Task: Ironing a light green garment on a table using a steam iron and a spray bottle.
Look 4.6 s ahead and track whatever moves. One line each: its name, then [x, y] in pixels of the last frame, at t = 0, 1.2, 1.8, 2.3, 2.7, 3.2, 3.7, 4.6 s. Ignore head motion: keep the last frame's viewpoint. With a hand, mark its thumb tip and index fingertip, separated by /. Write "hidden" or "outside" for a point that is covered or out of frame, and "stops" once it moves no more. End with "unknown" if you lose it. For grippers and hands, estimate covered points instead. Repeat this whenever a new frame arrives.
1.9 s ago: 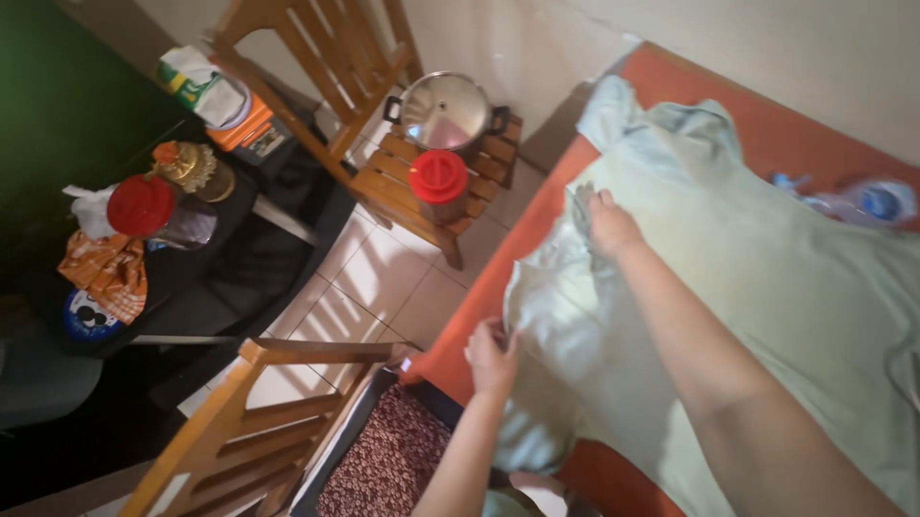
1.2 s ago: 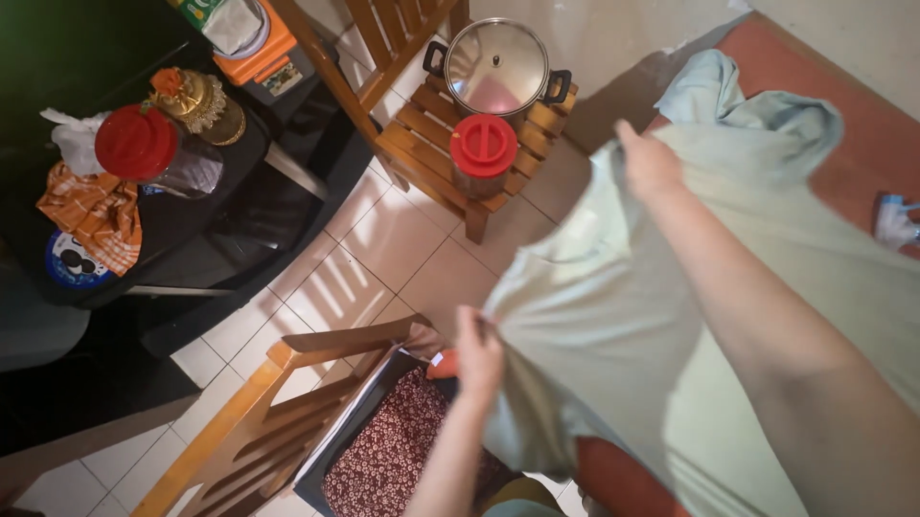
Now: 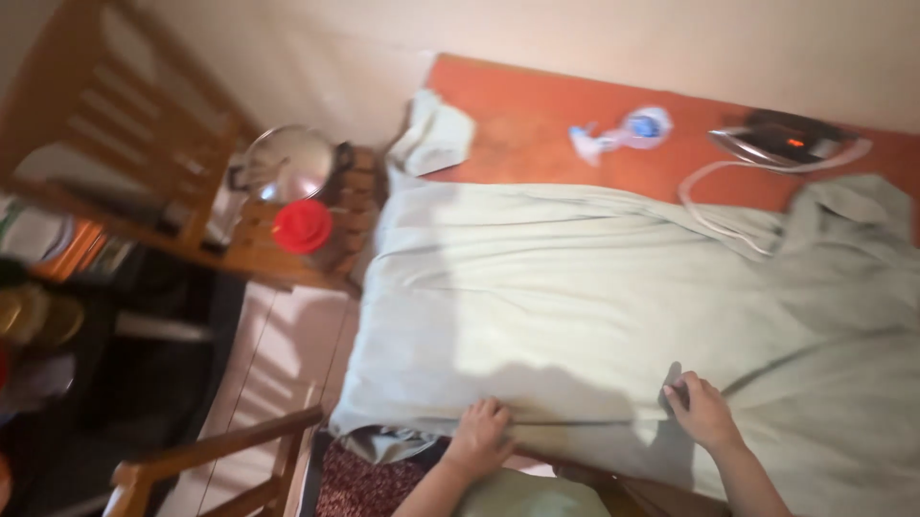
light green garment: [604, 323] [637, 348] [657, 333] [625, 313] [643, 306] [624, 310] [607, 321] [652, 313]
left hand: [512, 442]/[509, 418] [611, 396]/[615, 382] [685, 320]/[689, 285] [685, 316]/[687, 280] [687, 316]/[689, 279] [688, 313]/[692, 277] [690, 309]/[692, 274] [634, 238]/[635, 211]
right hand: [666, 389]/[680, 384] [813, 428]/[814, 428] [735, 263]/[746, 243] [838, 209]/[876, 201] outside outside [864, 246]/[875, 243] [822, 247]/[834, 202]

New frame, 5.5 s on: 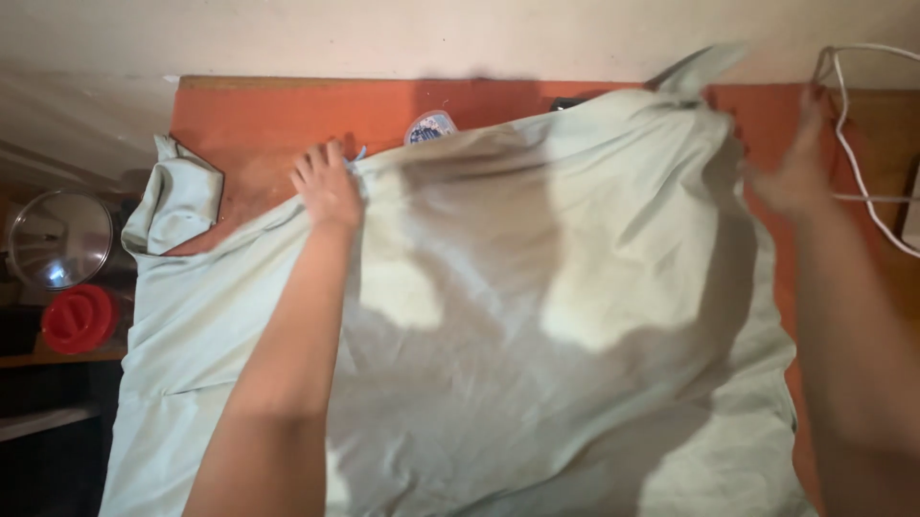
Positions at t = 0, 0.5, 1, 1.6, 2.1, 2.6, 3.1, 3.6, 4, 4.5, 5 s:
light green garment: [474, 316] [454, 330] [460, 336] [457, 332] [449, 306] [486, 312] [464, 315] [470, 317] [477, 316] [481, 336] [476, 340]
left hand: [355, 176]/[340, 142] [415, 419]/[414, 400] [396, 512]/[400, 501] outside outside outside outside outside outside outside outside/[183, 501]
right hand: [738, 166]/[815, 93] [760, 414]/[806, 432] outside outside [880, 429]/[830, 418] outside [898, 487]/outside outside outside outside outside

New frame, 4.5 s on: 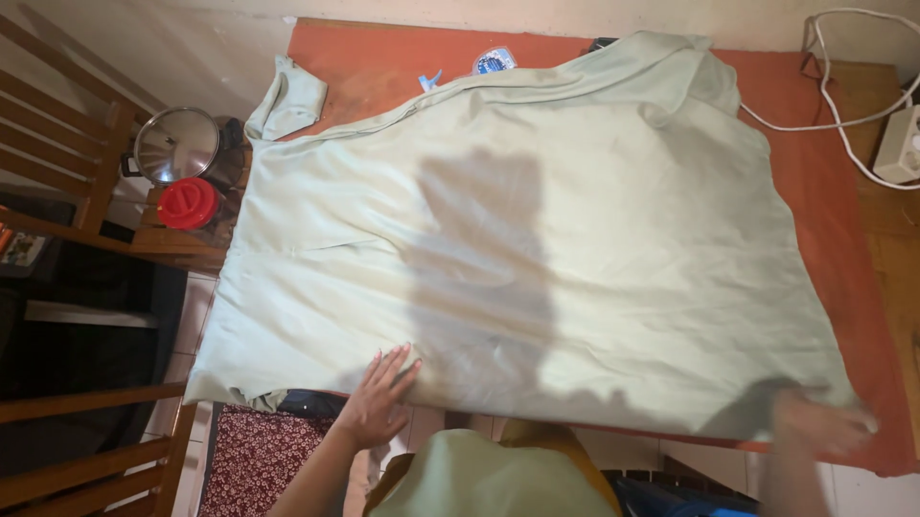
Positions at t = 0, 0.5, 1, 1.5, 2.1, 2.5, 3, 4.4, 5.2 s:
light green garment: [525, 251] [520, 255] [508, 260] stops
spray bottle with blue trigger: [486, 65] [486, 65] [486, 65] [486, 65] [458, 88] [473, 80] [595, 166] [535, 393] [685, 499]
left hand: [406, 404]/[419, 356] [325, 353]/[297, 329] [440, 313]/[429, 279] [454, 286]/[445, 249] [459, 279]/[447, 240] [457, 277]/[444, 238] [459, 273]/[444, 233] [353, 372]/[355, 343] [412, 358]/[416, 335]
right hand: [825, 396]/[880, 421] [734, 370]/[765, 364] [642, 344]/[661, 322] [712, 269]/[741, 271] [471, 70]/[468, 60] [464, 89]/[457, 71] [616, 110]/[617, 110] [501, 353]/[495, 343] [671, 439]/[670, 431]

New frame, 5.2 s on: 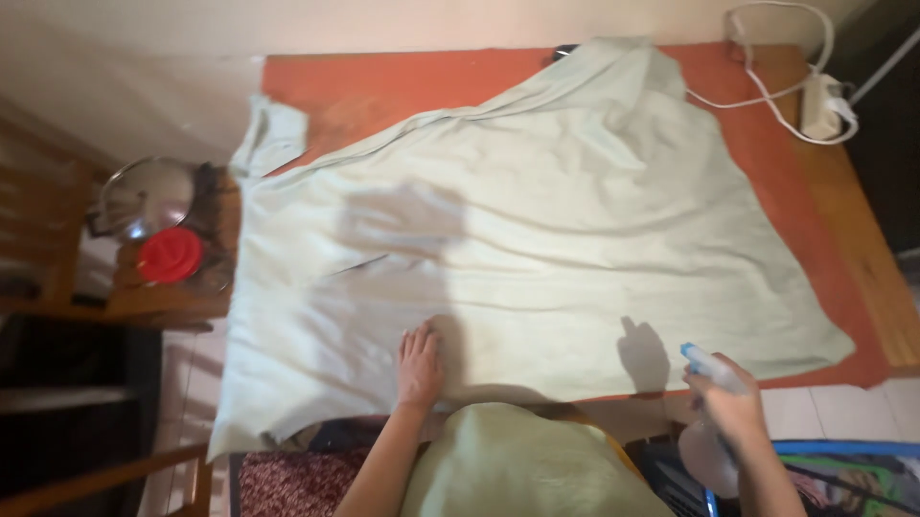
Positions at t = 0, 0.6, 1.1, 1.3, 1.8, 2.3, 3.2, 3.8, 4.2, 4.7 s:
spray bottle with blue trigger: [710, 428] [783, 409] [751, 325] [721, 298] [673, 230] [602, 220] [478, 239] [608, 385] [629, 321] [728, 287]
left hand: [434, 357]/[434, 334] [469, 327]/[469, 297] [470, 327]/[470, 297] [471, 328]/[471, 296] [471, 330]/[472, 296] [469, 329]/[469, 295] [355, 343]/[346, 326] [355, 341]/[347, 330] [429, 306]/[426, 292] [476, 282]/[479, 266]
right hand: [688, 377]/[686, 371] [776, 367]/[778, 362] [745, 293]/[750, 275] [714, 262]/[714, 258] [660, 196]/[663, 191] [577, 191]/[576, 178] [464, 244]/[461, 230] [579, 381]/[571, 355] [609, 296]/[611, 279] [721, 248]/[735, 243]

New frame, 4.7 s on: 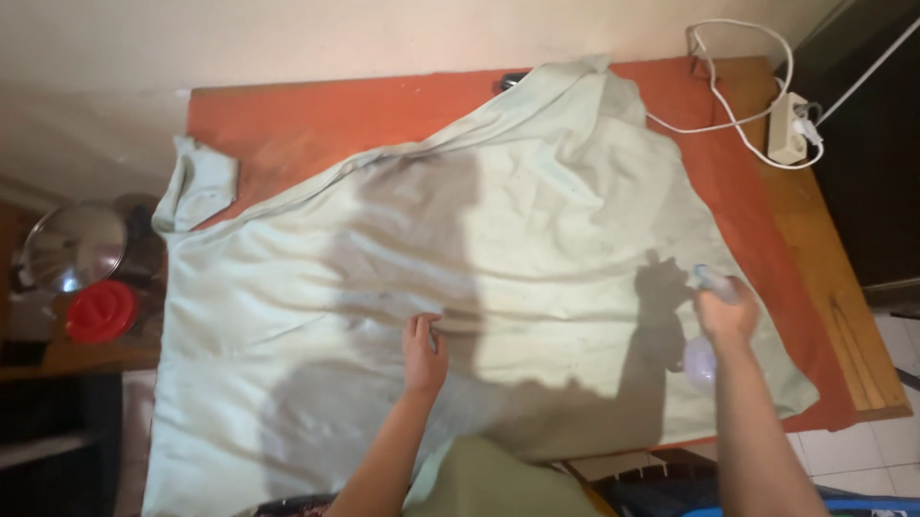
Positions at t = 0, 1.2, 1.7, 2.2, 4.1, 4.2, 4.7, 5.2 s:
light green garment: [467, 302] [467, 302] [467, 302] [446, 284] [450, 267] [450, 267] [450, 267] [455, 251]
spray bottle with blue trigger: [706, 333] [404, 93] [396, 85] stops
black iron with white cord: [512, 82] [512, 82] [512, 82] [512, 82] hidden [810, 206] [725, 189] [740, 176]
left hand: [435, 334]/[437, 318] [414, 277]/[396, 250] [410, 278]/[390, 250] [410, 280]/[391, 249] [409, 276]/[388, 246] [410, 275]/[387, 247] [454, 198]/[443, 177] [420, 141]/[412, 121]
right hand: [698, 293]/[713, 286] [394, 118]/[381, 81] [453, 101]/[457, 97] [552, 135]/[550, 112] unknown

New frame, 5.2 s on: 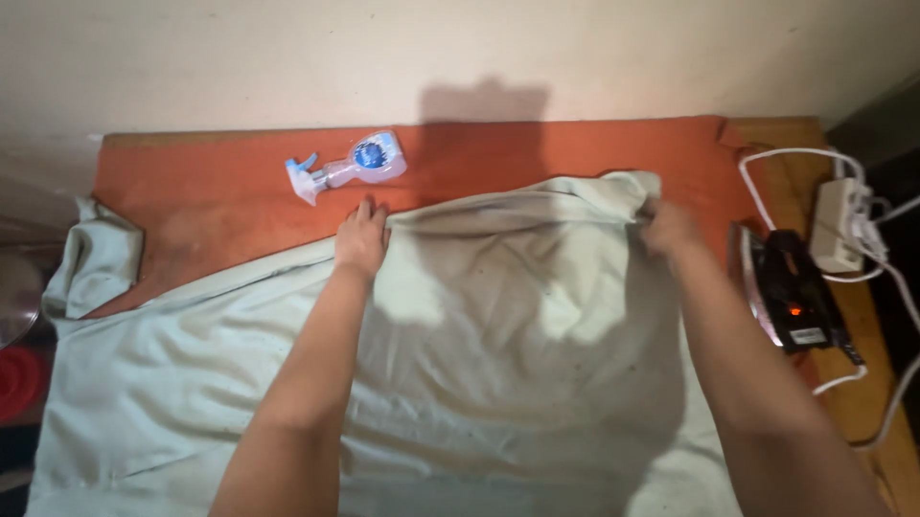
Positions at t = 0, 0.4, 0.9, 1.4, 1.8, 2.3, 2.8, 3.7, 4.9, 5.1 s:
light green garment: [417, 373] [421, 367] [424, 361] [432, 342] [427, 345] [441, 385] [433, 408] [427, 392] stops
black iron with white cord: [786, 290] [786, 290] [786, 290] [786, 290] [786, 290] [786, 290] [786, 290] [786, 290] outside outside
left hand: [388, 229]/[380, 205] [384, 203]/[373, 192] [498, 290]/[496, 258] [498, 283]/[491, 251] [500, 292]/[497, 264] [478, 451]/[482, 418] outside [496, 512]/[501, 460] outside outside
right hand: [640, 226]/[650, 207] [649, 222]/[694, 176] [647, 235]/[682, 230] [642, 178]/[663, 187] [676, 194]/[690, 181] [769, 479]/[795, 469] outside [647, 459]/[671, 428] outside outside

